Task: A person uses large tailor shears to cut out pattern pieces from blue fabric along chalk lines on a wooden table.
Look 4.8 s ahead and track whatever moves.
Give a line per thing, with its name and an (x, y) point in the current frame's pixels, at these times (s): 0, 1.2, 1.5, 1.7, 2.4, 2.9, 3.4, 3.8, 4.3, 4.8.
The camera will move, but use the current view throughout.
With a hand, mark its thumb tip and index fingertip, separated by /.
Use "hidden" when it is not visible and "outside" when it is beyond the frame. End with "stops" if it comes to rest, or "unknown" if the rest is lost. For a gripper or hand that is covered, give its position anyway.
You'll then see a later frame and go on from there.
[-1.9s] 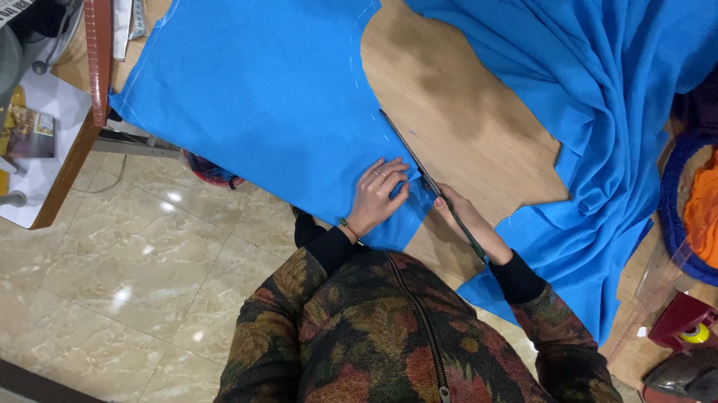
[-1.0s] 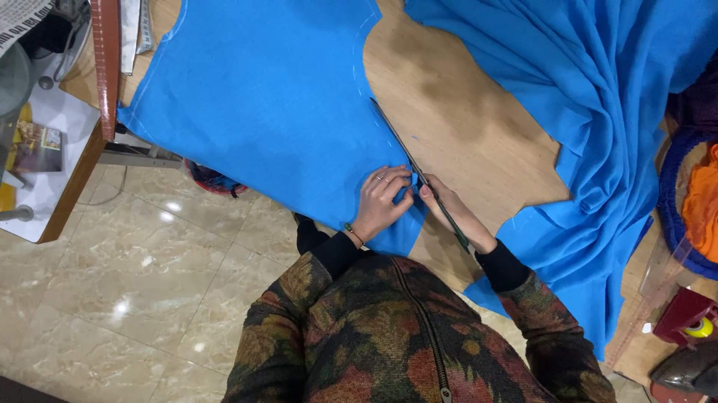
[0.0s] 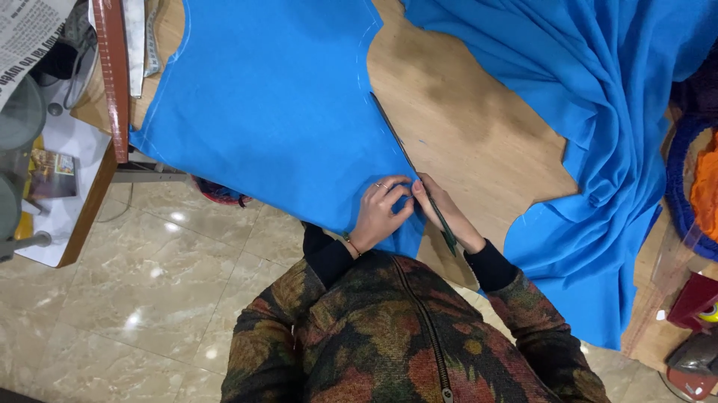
large tailor shears: (417, 177) (407, 178) (403, 176) (399, 173) (387, 168) (382, 167) (372, 157) (367, 150) stops
chalk-marked blue fabric pattern piece: (278, 103) (269, 88) (267, 86) (268, 84) (262, 77) (259, 73) (260, 69) (258, 64) stops
left hand: (411, 196)/(410, 196) (399, 193)/(397, 194) (393, 195)/(391, 194) (391, 197)/(389, 196) (376, 195)/(373, 196) (364, 193)/(359, 193) (356, 196)/(353, 195) (350, 194)/(347, 194) (343, 189)/(338, 189) (341, 189)/(338, 188)
right hand: (409, 176)/(403, 174) (401, 177)/(393, 176) (395, 177)/(387, 175) (391, 174)/(384, 171) (383, 167)/(376, 167) (382, 169)/(375, 171) (368, 161)/(369, 162) (361, 152)/(362, 153) (362, 154)/(354, 165) (360, 150)/(354, 163)

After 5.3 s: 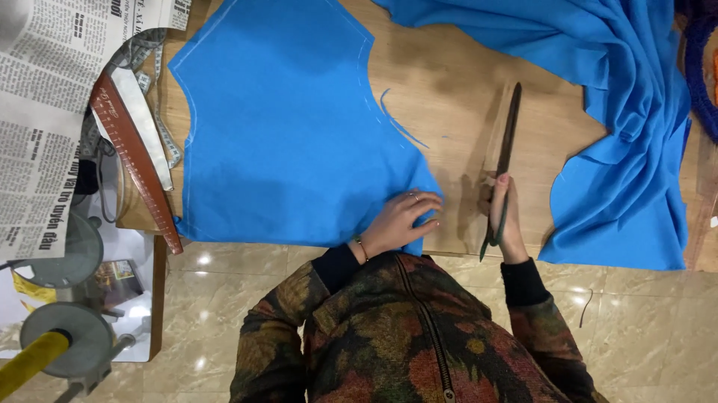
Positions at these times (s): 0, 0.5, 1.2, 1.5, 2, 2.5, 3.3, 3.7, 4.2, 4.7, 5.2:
large tailor shears: (503, 170) (473, 185) (502, 189) (503, 185) (501, 185) (500, 185) (470, 213) (512, 204) (489, 217) (491, 239) (514, 232)
chalk-marked blue fabric pattern piece: (287, 128) (298, 141) (283, 154) (279, 157) (291, 157) (289, 153) (341, 156) (330, 143) (334, 129) (334, 95) (329, 100)
thin blue fabric scrap: (395, 121) (395, 121) (395, 121) (395, 121) (395, 121) (395, 121) (438, 149) (510, 127) stops
left hand: (438, 219)/(442, 209) (352, 162)/(321, 139) (424, 205)/(402, 172) (426, 195)/(423, 189) (448, 218)/(445, 217) (425, 219)/(424, 222) (319, 145)/(322, 146) (343, 157)/(305, 133) (379, 164)/(397, 113) (333, 107)/(325, 71) (402, 209)/(388, 183)
right hand: (510, 172)/(489, 176) (490, 196)/(462, 192) (520, 196)/(487, 194) (523, 190)/(487, 191) (521, 186)/(484, 187) (522, 186)/(483, 188) (482, 219)/(465, 236) (525, 212)/(496, 222) (507, 230)/(472, 214) (517, 258)/(465, 231) (549, 226)/(511, 260)

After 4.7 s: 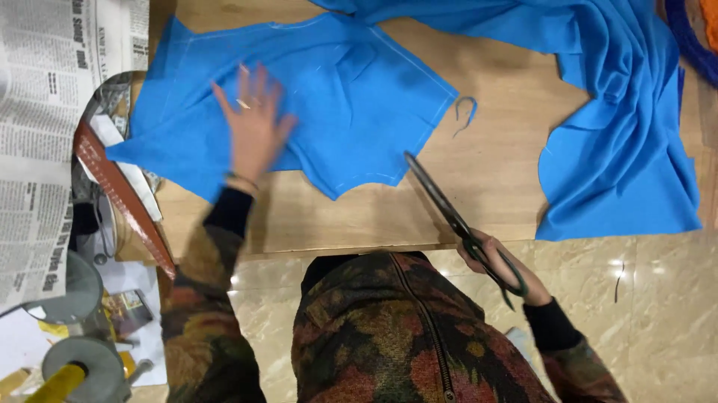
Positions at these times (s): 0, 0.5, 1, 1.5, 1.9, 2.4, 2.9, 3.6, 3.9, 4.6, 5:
large tailor shears: (460, 226) (489, 215) (477, 204) (470, 198) (470, 197) (471, 194) (470, 190) (469, 183) (470, 182) (466, 176) (461, 174)
chalk-marked blue fabric pattern piece: (294, 106) (289, 112) (311, 120) (327, 120) (327, 121) (325, 120) stops
left hand: (295, 118)/(281, 85) (380, 207)/(362, 184) (408, 205)/(384, 185) (410, 203)/(387, 184) (409, 202)/(386, 183) (408, 200)/(385, 184) (406, 200)/(385, 186) (404, 200)/(384, 187) (404, 200)/(384, 188) (402, 201)/(385, 188) (409, 200)/(390, 183)
right hand: (483, 242)/(437, 222) (520, 204)/(492, 243) (496, 197)/(471, 219) (491, 194)/(466, 202) (490, 194)/(459, 199) (483, 190)/(459, 195) (483, 183)/(455, 193) (479, 177)/(457, 188) (481, 176)/(458, 186) (476, 169)/(454, 181) (474, 168)/(451, 180)

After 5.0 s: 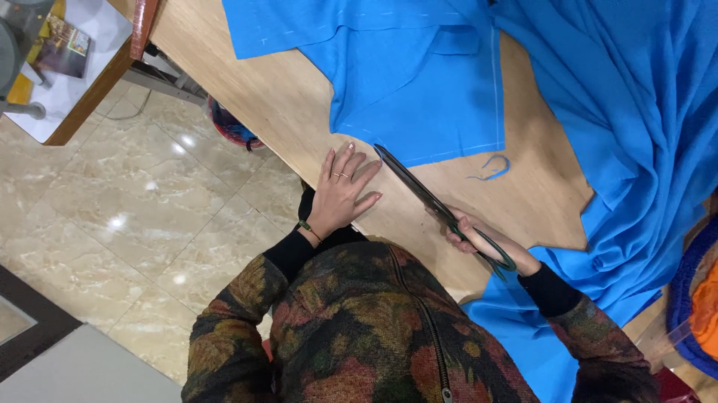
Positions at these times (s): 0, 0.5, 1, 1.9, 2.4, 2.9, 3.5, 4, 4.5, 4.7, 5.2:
large tailor shears: (442, 210) (445, 211) (446, 205) (450, 195) (451, 188) (451, 182) (453, 180) (450, 173) (453, 171) (458, 176) (476, 211)
left hand: (384, 192)/(383, 164) (384, 193)/(382, 162) (384, 192)/(381, 163) (384, 191)/(381, 163) (384, 192)/(381, 163) (384, 191)/(381, 164) (384, 191)/(382, 162) (384, 192)/(382, 162) (384, 192)/(382, 164) (382, 192)/(381, 165) (331, 99)/(354, 82)
right hand: (457, 213)/(430, 209) (457, 213)/(430, 211) (457, 209)/(435, 202) (459, 198)/(435, 190) (456, 189)/(434, 182) (456, 184)/(434, 177) (458, 181)/(436, 175) (458, 178)/(438, 169) (466, 176)/(444, 170) (470, 178)/(447, 175) (507, 219)/(455, 211)

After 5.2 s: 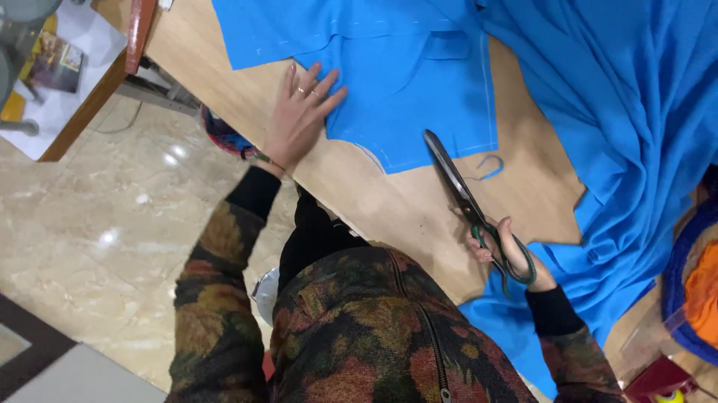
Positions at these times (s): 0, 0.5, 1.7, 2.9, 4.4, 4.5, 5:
large tailor shears: (472, 209) (506, 221) (391, 282) (359, 258) (368, 230) (369, 228) (374, 219)
chalk-marked blue fabric pattern piece: (370, 62) (377, 89) (400, 93) (390, 97) (401, 90) stops
left hand: (325, 106)/(347, 89) (412, 182)/(418, 180) (374, 158)/(375, 158) (402, 204)/(407, 204) (408, 192)/(411, 194) stops
right hand: (504, 216)/(452, 210) (523, 224)/(488, 231) (403, 300)/(383, 271) (357, 275)/(357, 250) (365, 233)/(365, 220) (366, 231)/(367, 219) (372, 216)/(370, 212)

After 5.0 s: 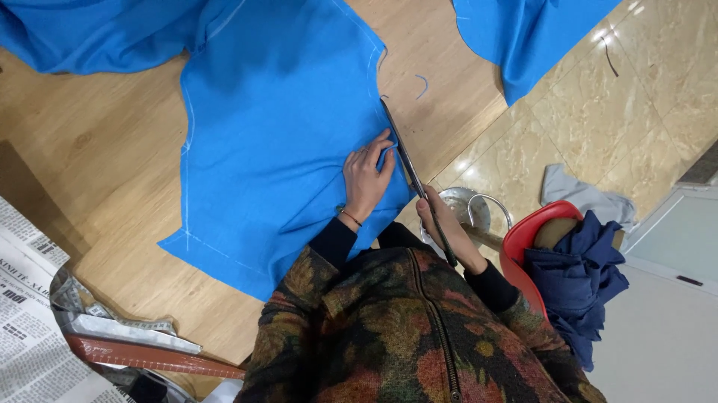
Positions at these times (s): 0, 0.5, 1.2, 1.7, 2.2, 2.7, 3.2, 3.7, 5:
large tailor shears: (417, 186) (415, 186) (412, 184) (413, 184) (452, 175) (456, 187) (453, 181) (439, 182) (445, 189)
chalk-marked blue fabric pattern piece: (287, 143) (285, 145) (285, 144) (286, 144) (285, 141) (262, 127) (268, 141) (278, 161) (239, 135)
left hand: (391, 146)/(394, 143) (388, 147)/(392, 145) (391, 147)/(393, 144) (392, 146)/(394, 143) (396, 144)/(387, 133) (301, 66)/(276, 28) (328, 142)/(286, 98) (359, 148)/(344, 113) (294, 82)/(271, 33)
right hand: (418, 193)/(408, 184) (420, 194)/(405, 194) (416, 194)/(405, 204) (416, 194)/(406, 206) (463, 184)/(437, 190) (468, 197)/(443, 199) (467, 195)/(439, 197) (454, 194)/(427, 198) (458, 203)/(433, 202)

